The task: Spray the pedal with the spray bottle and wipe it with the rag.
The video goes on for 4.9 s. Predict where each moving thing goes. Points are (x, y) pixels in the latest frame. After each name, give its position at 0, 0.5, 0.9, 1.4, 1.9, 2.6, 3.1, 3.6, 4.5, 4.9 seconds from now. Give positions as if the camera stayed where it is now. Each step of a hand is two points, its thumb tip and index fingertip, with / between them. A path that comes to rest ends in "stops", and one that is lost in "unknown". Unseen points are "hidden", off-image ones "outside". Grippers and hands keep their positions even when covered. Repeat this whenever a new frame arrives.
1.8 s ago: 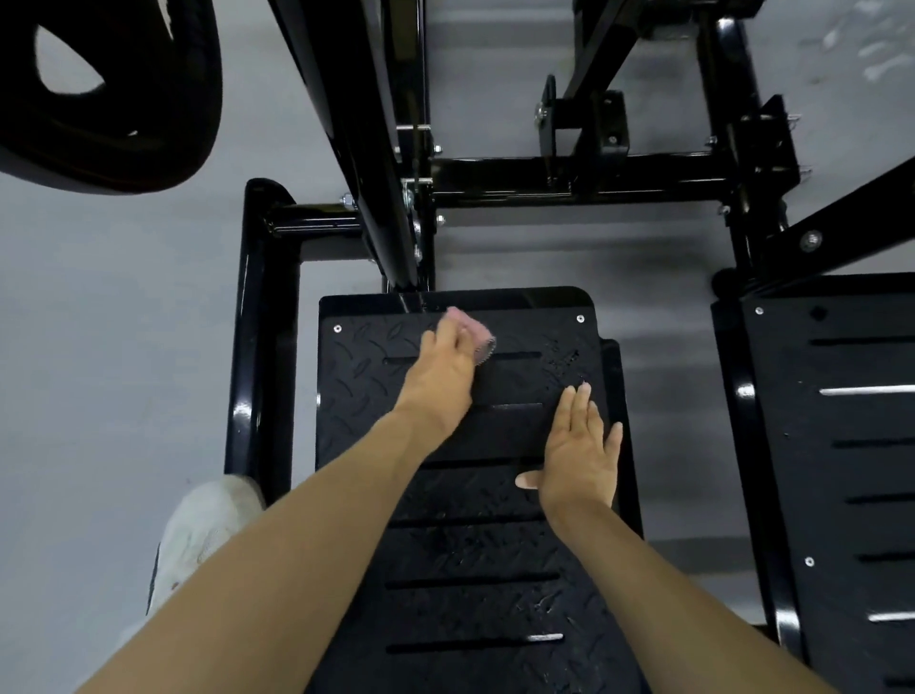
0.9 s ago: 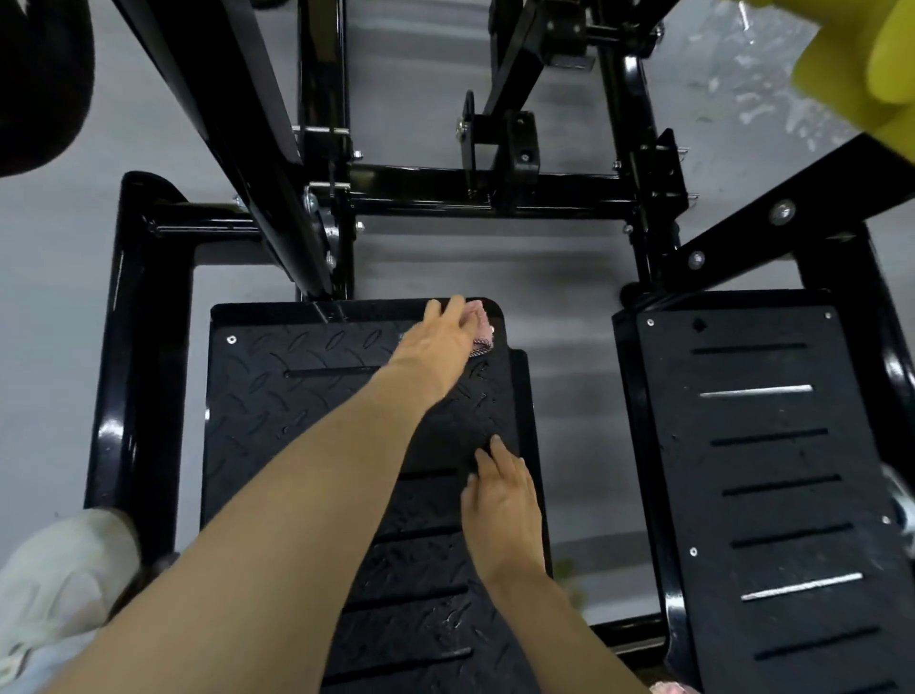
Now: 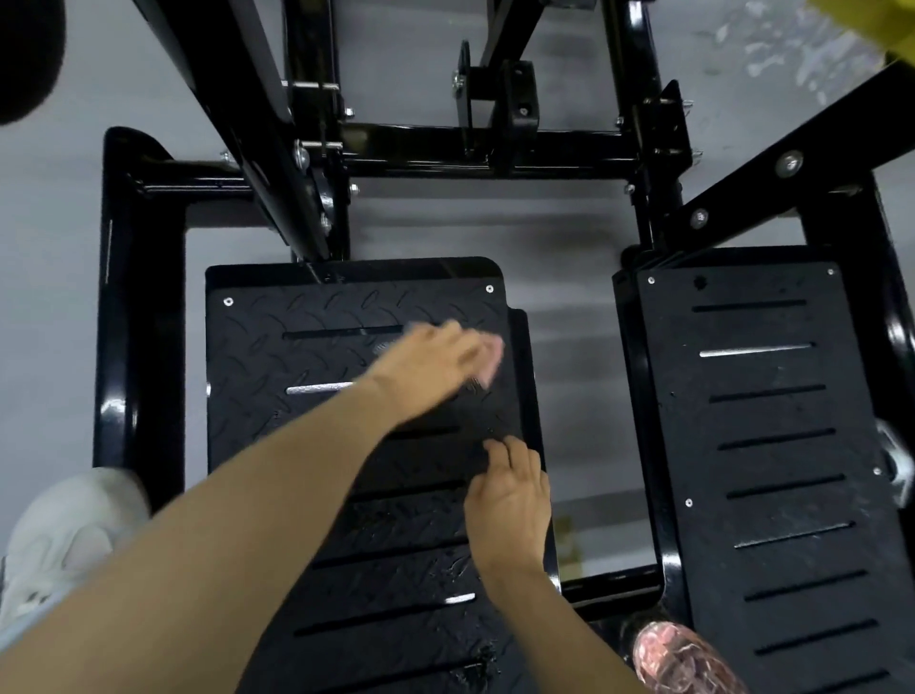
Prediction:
pink mesh scrubbing rag: (479, 358) (494, 415) (341, 313) (225, 308) (250, 385) (242, 394) (297, 375) (363, 346) (496, 388) (520, 417)
left hand: (427, 369)/(492, 338) (449, 428)/(505, 401) (315, 373)/(331, 305) (200, 363)/(210, 298) (211, 426)/(252, 361) (232, 445)/(228, 382) (267, 426)/(281, 364) (327, 390)/(353, 325) (439, 394)/(508, 367) (477, 436)/(535, 404)
right hand: (479, 498)/(484, 461) (480, 510)/(489, 466) (453, 454)/(472, 404) (424, 445)/(456, 399) (395, 458)/(432, 407) (398, 476)/(437, 423) (428, 473)/(471, 424) (435, 481)/(481, 434) (492, 492)/(525, 455) (498, 505)/(528, 469)

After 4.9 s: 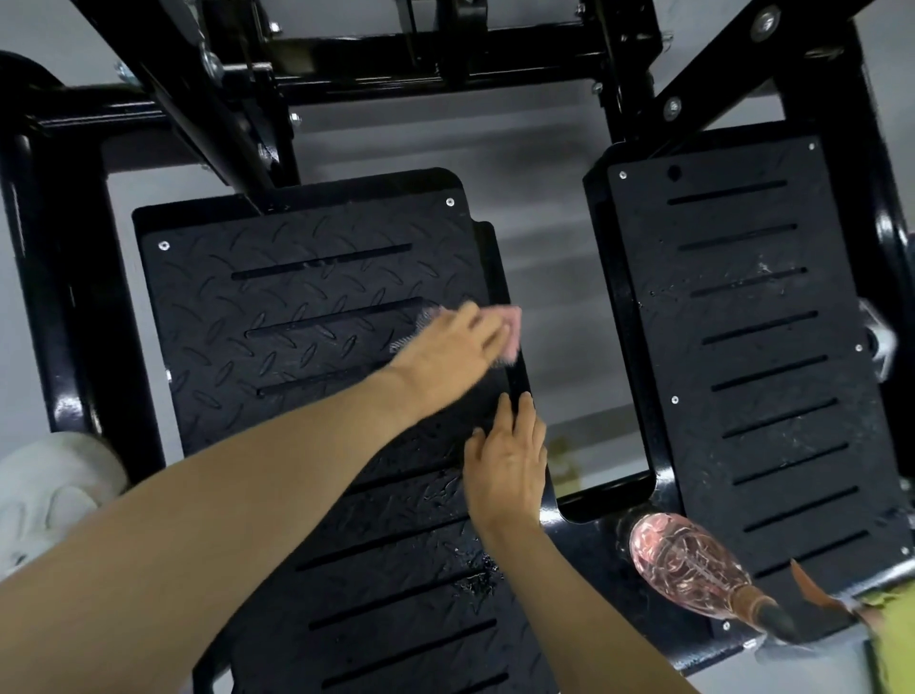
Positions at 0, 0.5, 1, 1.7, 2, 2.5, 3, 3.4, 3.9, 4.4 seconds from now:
pink mesh scrubbing rag: (496, 333) (472, 335) (433, 325) (401, 371) (219, 356) (212, 391) (344, 415) (428, 434) (501, 432) (505, 403)
left hand: (454, 360)/(510, 319) (436, 369)/(480, 320) (410, 361)/(432, 301) (379, 407)/(405, 347) (194, 406)/(204, 357) (197, 449)/(195, 394) (309, 463)/(332, 392) (403, 455)/(440, 401) (466, 452)/(515, 418) (467, 435)/(516, 390)
right hand: (483, 423)/(510, 387) (472, 443)/(501, 396) (446, 439)/(498, 395) (438, 437)/(483, 390) (438, 434)/(486, 389) (439, 437)/(483, 390) (449, 440)/(486, 390) (464, 448)/(504, 396) (486, 493)/(522, 443) (491, 502)/(525, 459)

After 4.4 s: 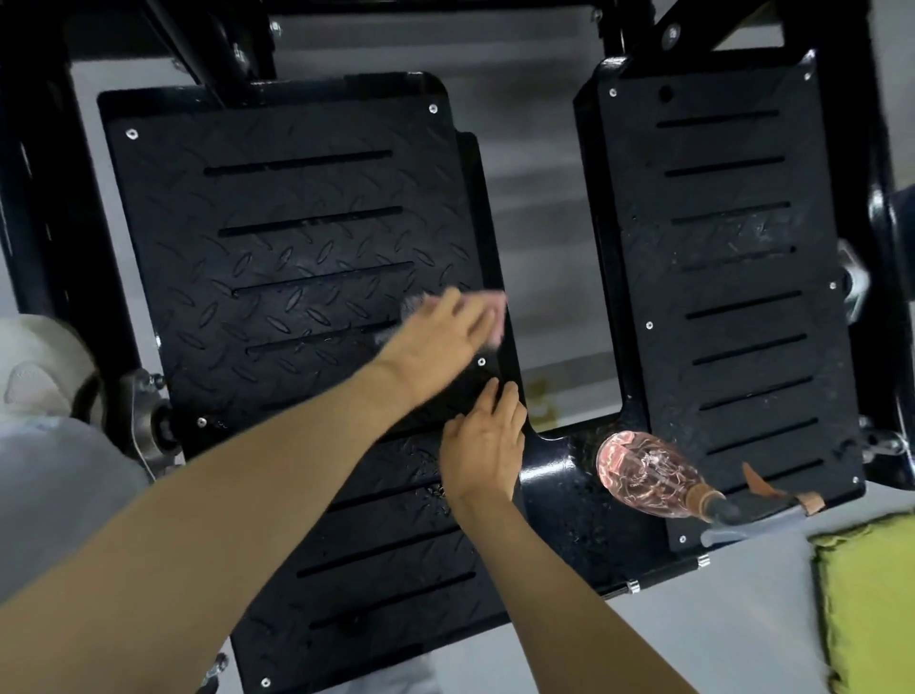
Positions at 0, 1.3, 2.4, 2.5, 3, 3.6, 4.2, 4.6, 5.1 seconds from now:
pink mesh scrubbing rag: (482, 316) (376, 352) (315, 424) (280, 408) (397, 397) (433, 377) (465, 338) (487, 432) (432, 413)
left hand: (443, 347)/(492, 304) (343, 382)/(383, 325) (280, 479)/(308, 395) (248, 462)/(262, 382) (362, 419)/(414, 368) (381, 378)/(447, 350) (426, 363)/(472, 313) (443, 435)/(503, 412) (404, 445)/(438, 385)
right hand: (464, 411)/(499, 374) (425, 417)/(445, 350) (430, 437)/(458, 371) (428, 438)/(461, 372) (454, 438)/(491, 375) (482, 457)/(515, 407) (514, 471)/(523, 428) (517, 467)/(523, 423) (475, 458)/(492, 401)

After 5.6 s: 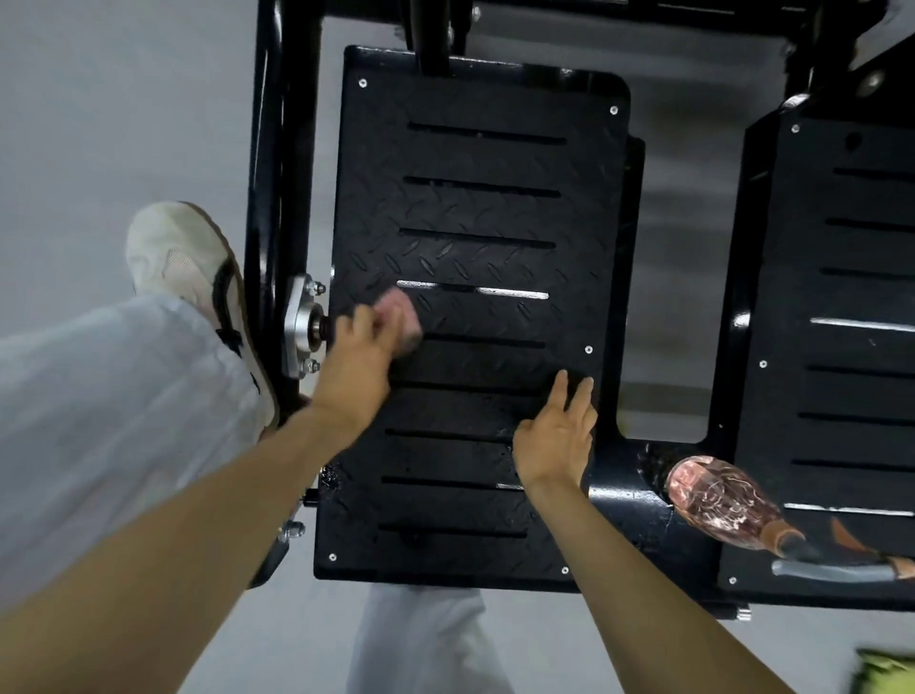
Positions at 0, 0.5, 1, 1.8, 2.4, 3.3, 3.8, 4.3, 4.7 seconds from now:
pink mesh scrubbing rag: (396, 319) (357, 275) (382, 323) (371, 303) (362, 353) (462, 423) (520, 323) (549, 323) (548, 355)
left hand: (361, 368)/(393, 310) (333, 321)/(341, 258) (353, 370)/(369, 303) (336, 353)/(359, 293) (330, 408)/(350, 339) (428, 454)/(468, 404) (491, 368)/(512, 304) (514, 366)/(548, 310) (502, 386)/(550, 331)
right hand: (538, 421)/(571, 369) (518, 421)/(552, 365) (529, 442)/(563, 386) (526, 411)/(568, 362) (532, 452)/(574, 400) (556, 475)/(586, 427) (561, 474)/(578, 421) (559, 478)/(582, 423) (572, 515)/(600, 462)

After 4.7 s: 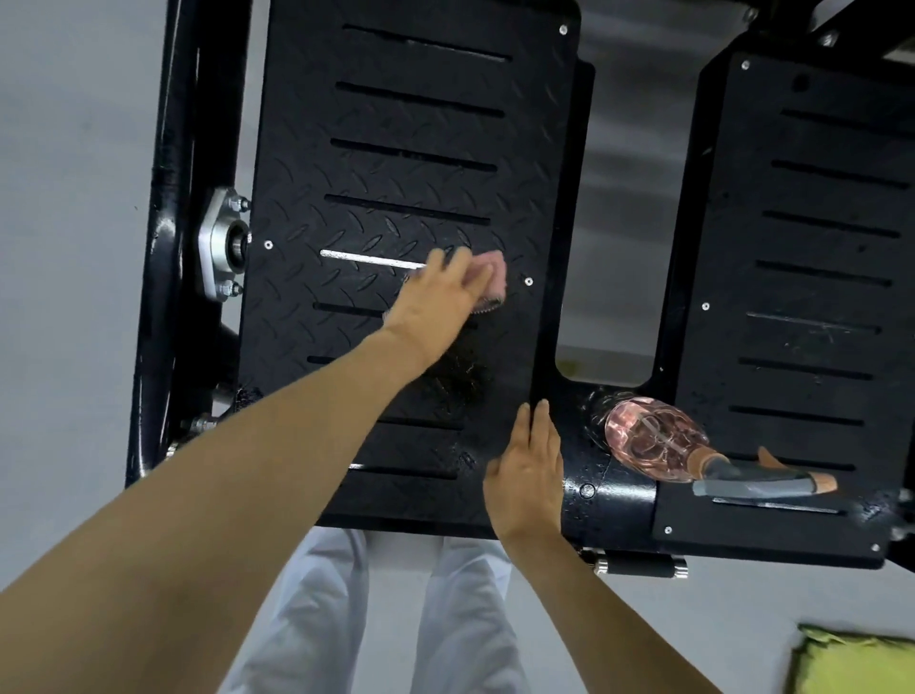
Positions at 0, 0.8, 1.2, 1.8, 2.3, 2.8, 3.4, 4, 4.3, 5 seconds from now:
pink mesh scrubbing rag: (483, 280) (385, 340) (251, 341) (278, 377) (283, 357) (467, 381) (506, 349) (511, 350) (495, 484) (446, 427)
left hand: (435, 313)/(486, 255) (361, 390)/(379, 325) (226, 398)/(242, 323) (240, 416)/(276, 350) (265, 412)/(270, 341) (424, 396)/(476, 355) (454, 366)/(519, 327) (466, 380)/(517, 321) (458, 480)/(512, 471) (390, 428)/(460, 411)
right hand: (502, 450)/(534, 397) (461, 459)/(503, 404) (448, 474)/(487, 416) (436, 466)/(477, 409) (454, 470)/(496, 414) (481, 476)/(511, 423) (512, 484)/(523, 442) (528, 487)/(534, 452) (524, 487)/(551, 447) (450, 529)/(495, 487)

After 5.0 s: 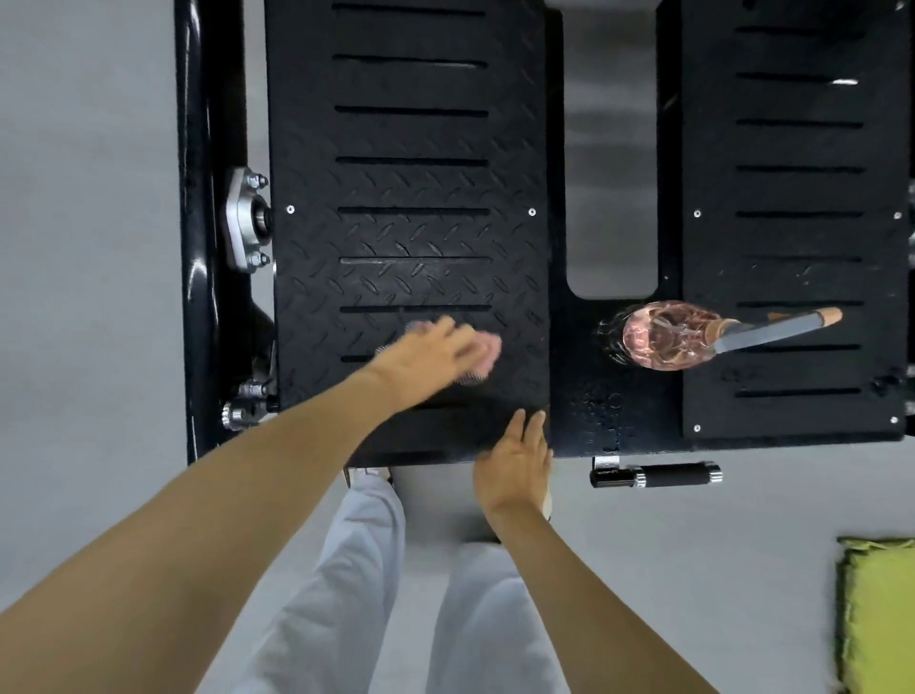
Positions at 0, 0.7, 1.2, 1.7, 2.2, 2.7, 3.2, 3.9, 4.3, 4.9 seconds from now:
pink mesh scrubbing rag: (476, 353) (465, 368) (440, 390) (378, 398) (314, 410) (298, 350) (442, 442) (516, 424) (552, 429) (547, 464)
left hand: (424, 361)/(487, 337) (440, 412)/(460, 351) (408, 424)/(434, 366) (356, 438)/(367, 376) (305, 464)/(298, 401) (292, 398)/(279, 337) (418, 503)/(429, 439) (493, 471)/(502, 427) (545, 460)/(550, 405) (535, 492)/(546, 446)
right hand: (493, 448)/(529, 406) (524, 483)/(538, 419) (524, 471)/(528, 410) (506, 462)/(507, 406) (508, 469)/(509, 414) (517, 463)/(519, 408) (524, 471)/(530, 419) (577, 491)/(585, 437) (591, 491)/(598, 436) (574, 492)/(585, 435)

